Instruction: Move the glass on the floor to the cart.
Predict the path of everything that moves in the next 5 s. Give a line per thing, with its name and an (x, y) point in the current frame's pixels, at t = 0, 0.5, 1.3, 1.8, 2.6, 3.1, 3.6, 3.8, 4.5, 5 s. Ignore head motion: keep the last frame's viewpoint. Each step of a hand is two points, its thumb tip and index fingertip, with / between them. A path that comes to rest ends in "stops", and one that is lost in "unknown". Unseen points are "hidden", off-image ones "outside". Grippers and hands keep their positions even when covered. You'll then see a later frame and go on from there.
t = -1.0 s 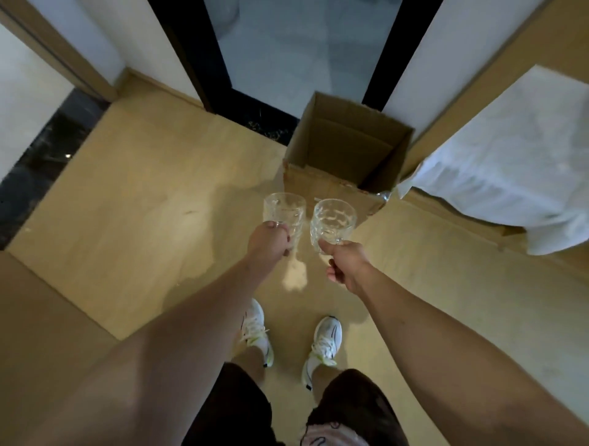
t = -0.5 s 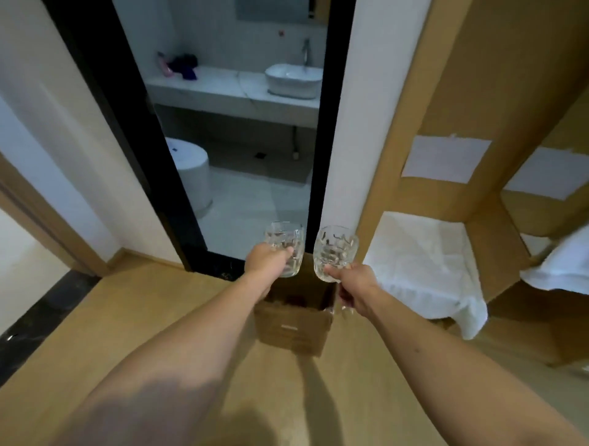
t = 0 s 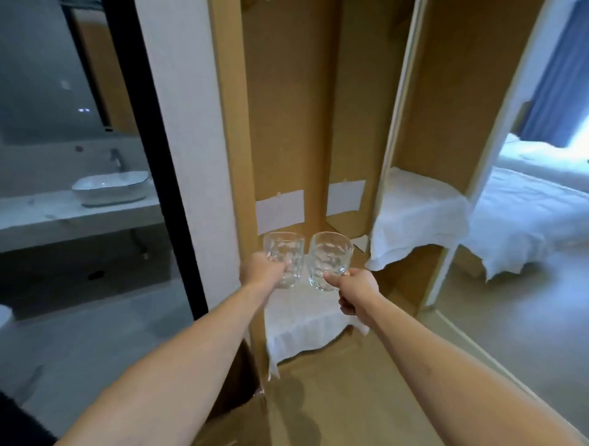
clear dimpled glass mug: (284, 257) (470, 210) (577, 188) outside outside outside outside outside outside outside
clear dimpled glass mug: (329, 259) (533, 233) outside outside outside outside outside outside outside outside
left hand: (292, 257)/(282, 264) (474, 214)/(462, 220) (581, 188)/(564, 191) outside/(582, 191) outside outside outside outside outside outside
right hand: (324, 275)/(337, 277) (515, 242)/(534, 256) outside outside outside outside outside outside outside outside

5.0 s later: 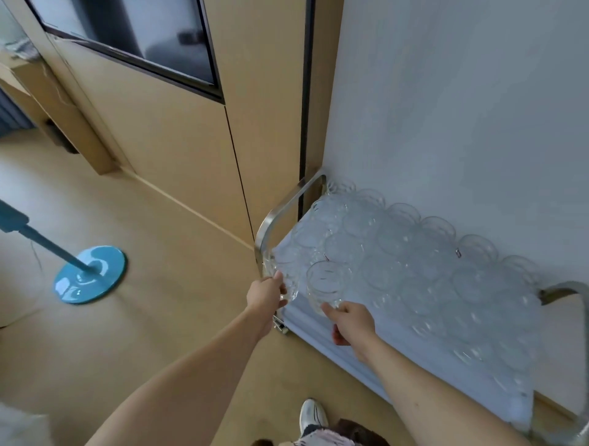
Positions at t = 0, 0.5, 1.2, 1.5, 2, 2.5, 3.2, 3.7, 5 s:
clear dimpled glass mug: (283, 276) (289, 264) (291, 263) (290, 263) (289, 258) (291, 254) (293, 249) (294, 248) (285, 247)
clear dimpled glass mug: (328, 285) (329, 279) (330, 282) (329, 281) (327, 278) (324, 275) (323, 269) (325, 266) (317, 266)
left hand: (278, 274)/(284, 285) (287, 275)/(295, 287) (302, 283)/(307, 290) (308, 283)/(305, 289) (307, 274)/(272, 247) (305, 276)/(284, 241) (303, 270)/(284, 234) (305, 269)/(285, 233) (310, 236)/(302, 197)
right hand: (324, 305)/(341, 319) (328, 300)/(342, 316) (325, 300)/(338, 306) (323, 299)/(341, 295) (304, 292)/(347, 275) (304, 288)/(342, 272) (303, 285)/(340, 267) (305, 279)/(348, 261) (318, 260)/(356, 240)

